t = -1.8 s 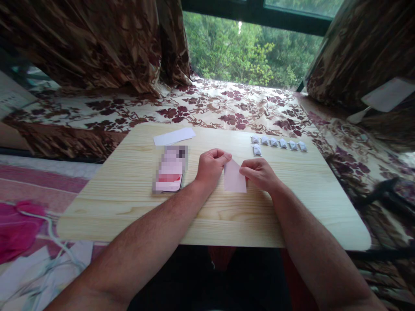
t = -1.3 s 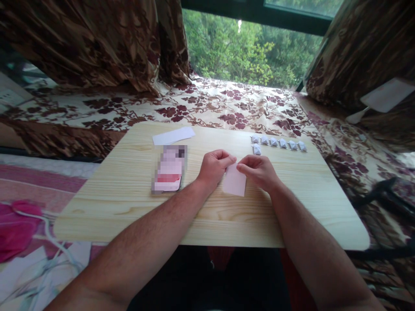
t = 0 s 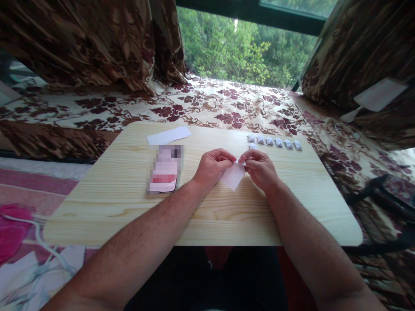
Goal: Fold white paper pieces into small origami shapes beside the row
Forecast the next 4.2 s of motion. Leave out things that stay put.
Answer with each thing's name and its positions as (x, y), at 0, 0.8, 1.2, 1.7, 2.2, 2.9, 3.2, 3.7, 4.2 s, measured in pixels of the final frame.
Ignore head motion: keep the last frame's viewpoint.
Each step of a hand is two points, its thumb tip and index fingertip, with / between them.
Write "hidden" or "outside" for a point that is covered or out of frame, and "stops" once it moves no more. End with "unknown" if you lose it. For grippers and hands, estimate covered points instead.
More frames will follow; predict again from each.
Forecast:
white folding paper: (233, 176) (235, 175) (232, 170) (233, 166) (244, 173) (247, 176) (248, 177) (245, 174) (239, 172)
left hand: (235, 163)/(235, 160) (239, 163)/(236, 158) (236, 160)/(231, 157) (235, 159)/(230, 148) (238, 163)/(235, 163) (241, 167)/(234, 171) (244, 170)/(238, 174) (241, 166)/(235, 173) (238, 159)/(231, 161)
right hand: (242, 164)/(242, 162) (244, 165)/(242, 163) (242, 162)/(241, 154) (239, 160)/(241, 162) (241, 160)/(242, 161) (240, 163)/(241, 164) (240, 162)/(243, 164) (241, 161)/(242, 164) (238, 162)/(242, 156)

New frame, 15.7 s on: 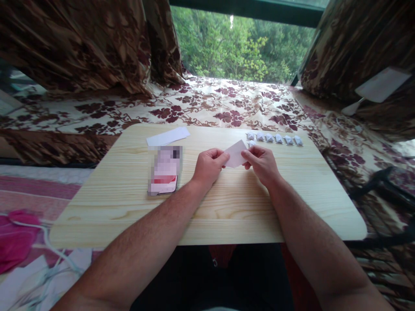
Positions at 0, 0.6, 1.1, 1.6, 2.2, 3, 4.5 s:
right hand: (242, 151)/(246, 159) (243, 151)/(244, 157) (241, 160)/(236, 154) (243, 165)/(237, 161) (244, 168)/(239, 165) (241, 164)/(242, 152) (240, 151)/(244, 156)

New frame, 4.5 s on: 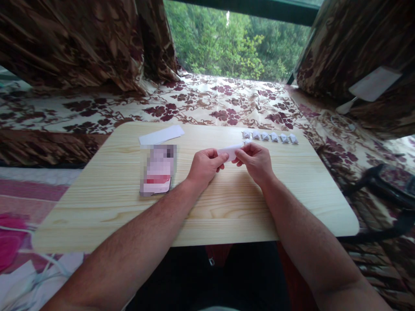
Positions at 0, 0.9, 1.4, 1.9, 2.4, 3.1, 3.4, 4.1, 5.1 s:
right hand: (235, 150)/(239, 154) (234, 150)/(241, 151) (232, 152)/(237, 143) (233, 152)/(235, 155) (238, 147)/(239, 150) (233, 153)/(235, 153) (233, 153)/(236, 154) (235, 152)/(232, 153) (236, 152)/(236, 156)

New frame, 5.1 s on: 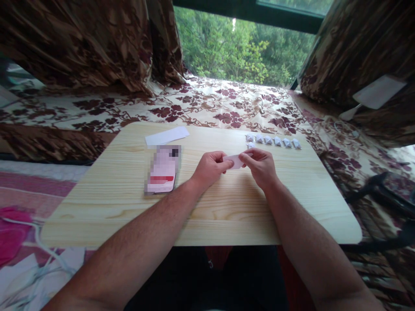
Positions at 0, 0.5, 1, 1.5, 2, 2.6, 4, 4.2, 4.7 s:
white folding paper: (235, 162) (233, 166) (232, 167) (231, 167) (235, 162) (229, 169) (234, 170) stops
left hand: (235, 163)/(230, 167) (235, 159)/(232, 161) (236, 160)/(231, 163) (234, 161)/(226, 164) (233, 156)/(232, 159) (229, 163)/(227, 164) (236, 167)/(236, 168) stops
right hand: (240, 154)/(240, 159) (237, 158)/(238, 163) (236, 160)/(237, 164) (236, 160)/(238, 165) (242, 155)/(243, 159) (241, 174)/(236, 167) (235, 163)/(238, 165) stops

